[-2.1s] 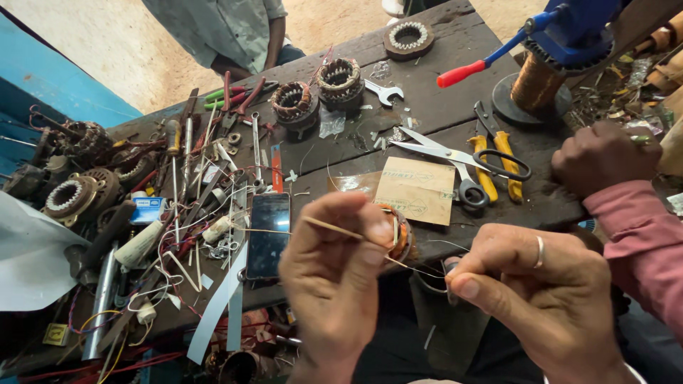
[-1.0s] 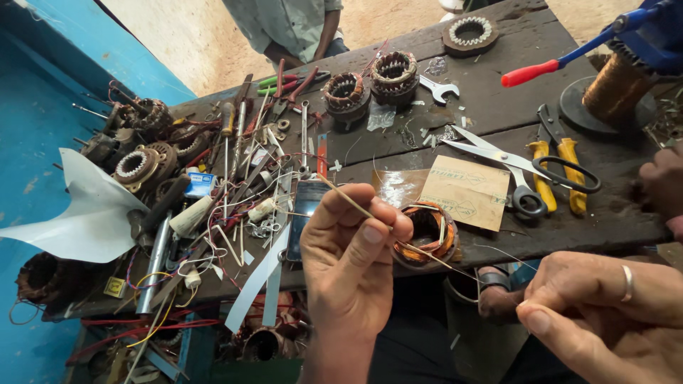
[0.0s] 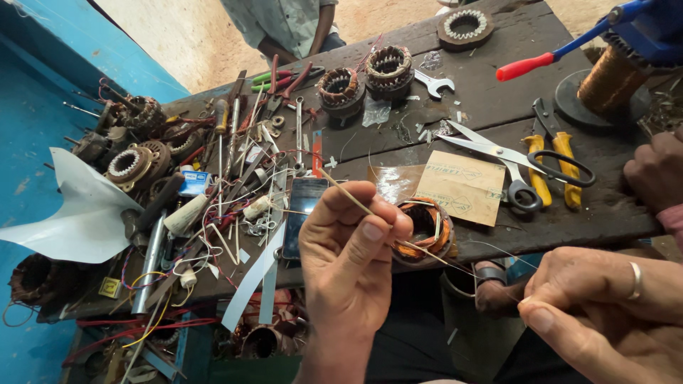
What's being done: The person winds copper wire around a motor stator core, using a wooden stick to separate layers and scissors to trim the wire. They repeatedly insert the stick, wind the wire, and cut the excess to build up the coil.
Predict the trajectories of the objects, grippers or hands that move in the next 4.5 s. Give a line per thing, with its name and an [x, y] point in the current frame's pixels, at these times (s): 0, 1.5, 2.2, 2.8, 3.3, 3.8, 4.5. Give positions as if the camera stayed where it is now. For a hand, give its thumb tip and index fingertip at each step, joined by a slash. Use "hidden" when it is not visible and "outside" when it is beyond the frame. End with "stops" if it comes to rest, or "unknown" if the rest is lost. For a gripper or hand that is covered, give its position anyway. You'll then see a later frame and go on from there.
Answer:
copper-wound stator core: [422, 230] [422, 230] [422, 230] [443, 235] [434, 230] [401, 211] [400, 228]
thin beige stick-like sleeve: [356, 203] [404, 233] [446, 265] [482, 253] [498, 248] hidden hidden
thin wire strand: [470, 275] [471, 275] [458, 266] [527, 261] [555, 260] hidden hidden
left hand: [373, 224]/[366, 190] [434, 260]/[420, 226] [492, 269]/[480, 240] [454, 243]/[467, 219] [470, 251]/[453, 237] [456, 219]/[441, 211] [409, 236]/[403, 233]
right hand: [528, 305]/[534, 310] [487, 290]/[493, 265] [461, 254]/[465, 228] outside/[611, 161] [503, 228]/[492, 210] [609, 161]/[605, 163] [436, 241]/[433, 232]

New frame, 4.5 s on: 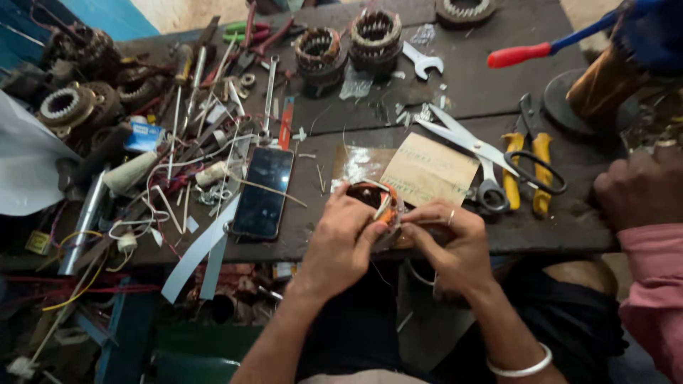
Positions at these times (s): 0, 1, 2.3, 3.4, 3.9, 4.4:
copper-wound stator core: [374, 210] [373, 194] [374, 187] [378, 205] [378, 203] [377, 199]
thin beige stick-like sleeve: hidden hidden [388, 231] [375, 239] stops
large black-handled scissors: [485, 151] [485, 151] [485, 151] hidden [537, 190] [501, 178]
thin wire strand: hidden [375, 272] [395, 278] [354, 310] stops
left hand: [381, 223]/[376, 218] [374, 199]/[377, 196] [377, 205]/[381, 197] [374, 209]/[382, 208] stops
right hand: [410, 230]/[408, 220] [392, 209]/[395, 195] [389, 226]/[397, 207] [573, 159]/[572, 134] [508, 188]/[499, 193] [470, 182]/[468, 191]

